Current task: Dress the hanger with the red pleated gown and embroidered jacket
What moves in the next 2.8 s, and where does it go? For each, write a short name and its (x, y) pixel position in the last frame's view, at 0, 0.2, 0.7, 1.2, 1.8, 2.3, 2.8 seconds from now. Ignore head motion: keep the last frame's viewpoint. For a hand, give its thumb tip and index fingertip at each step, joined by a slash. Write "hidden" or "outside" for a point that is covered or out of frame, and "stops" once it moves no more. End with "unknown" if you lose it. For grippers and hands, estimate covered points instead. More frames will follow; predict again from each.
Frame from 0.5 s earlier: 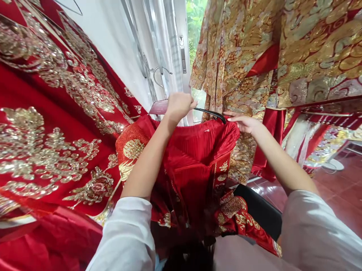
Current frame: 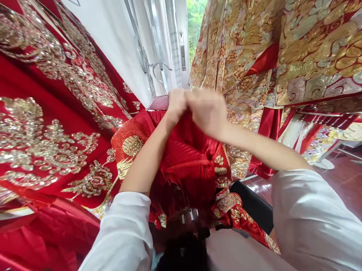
red pleated gown: (184, 158) (171, 157) (173, 162) (176, 165) (177, 161) stops
right hand: (198, 103)/(191, 104) (184, 145)/(180, 146) (197, 111)/(194, 109) (196, 101)/(202, 110) (193, 100)/(198, 110) (208, 106)/(201, 108) (202, 105)/(200, 108)

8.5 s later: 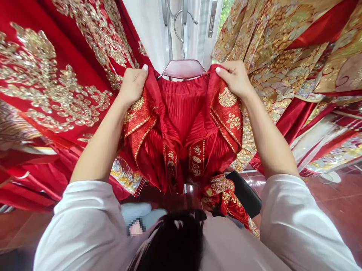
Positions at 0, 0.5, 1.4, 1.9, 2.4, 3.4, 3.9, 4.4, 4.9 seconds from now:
red pleated gown: (183, 132) (181, 134) (181, 132) (184, 127) (187, 126) (186, 127) (187, 127) (184, 130) (184, 130)
left hand: (150, 63)/(138, 84) (150, 67)/(138, 83) (169, 164)/(171, 163) (188, 180)/(189, 181) (184, 174)/(187, 175) (186, 164)/(188, 166) unknown
right hand: (212, 71)/(216, 81) (219, 93)/(217, 85) (183, 166)/(184, 173) (184, 171)/(185, 178) (181, 163)/(178, 166) (184, 151)/(182, 153) (183, 138)/(180, 143) (177, 140)/(177, 142) (180, 164)/(180, 171)

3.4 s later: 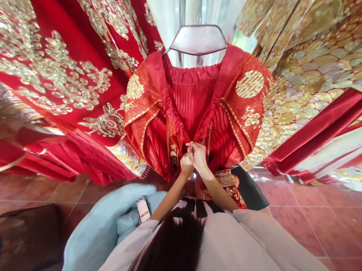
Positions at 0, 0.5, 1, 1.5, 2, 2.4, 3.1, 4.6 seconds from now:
right hand: (190, 143)/(187, 145) (190, 129)/(186, 134) (184, 131)/(184, 133) (185, 156)/(184, 163) (190, 136)/(194, 145) (190, 149)/(187, 151) (187, 150)/(188, 155) (194, 150)/(190, 152)

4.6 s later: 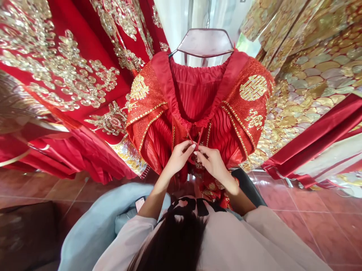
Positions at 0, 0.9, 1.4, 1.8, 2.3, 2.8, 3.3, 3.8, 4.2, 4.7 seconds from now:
red pleated gown: (197, 120) (199, 126) (195, 128) (197, 125) (198, 126) (197, 126) (198, 125) (196, 123) (200, 123) (198, 126)
left hand: (195, 145)/(198, 147) (187, 128)/(180, 134) (150, 106)/(146, 101) (188, 112)/(188, 112) (182, 94)/(175, 91) (163, 87)/(166, 87) (199, 89)/(196, 91) (188, 96)/(188, 98) (188, 89)/(184, 93) (181, 85)/(173, 96)
right hand: (197, 151)/(192, 152) (220, 128)/(215, 128) (236, 114)/(231, 114) (209, 106)/(204, 104) (214, 92)/(216, 92) (218, 108)/(218, 109) (203, 87)/(194, 83) (208, 92)/(204, 98) (217, 90)/(215, 93) (216, 90)/(221, 95)

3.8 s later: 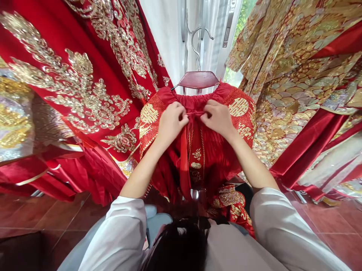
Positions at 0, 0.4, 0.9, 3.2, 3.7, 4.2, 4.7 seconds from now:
red pleated gown: (195, 139) (198, 139) (197, 141) (198, 124) stops
red and gold embroidered jacket: (232, 205) (232, 205) (232, 205) (235, 207) (231, 188) (205, 175) (165, 179)
left hand: (188, 117)/(187, 119) (187, 113)/(185, 115) (181, 109)/(176, 118) (231, 195)/(229, 180) (210, 172)/(217, 168) (182, 177)/(183, 172) (147, 161)/(141, 168)
right hand: (203, 113)/(201, 118) (210, 112)/(209, 113) (211, 111)/(214, 115) (236, 187)/(233, 188) (227, 169)/(228, 170) (201, 145)/(208, 140) (149, 136)/(154, 130)

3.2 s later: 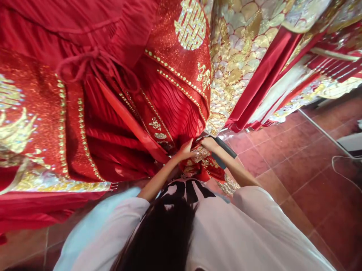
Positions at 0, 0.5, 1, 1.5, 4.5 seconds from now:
red and gold embroidered jacket: (205, 162) (194, 159) (137, 182) (48, 227) hidden
left hand: (200, 154)/(197, 141) (171, 146)/(178, 138) (111, 187)/(117, 174) (18, 191)/(28, 199) outside/(69, 43)
right hand: (203, 145)/(201, 146) (187, 139)/(188, 138) (115, 127)/(135, 111) outside (46, 43)/(103, 74)

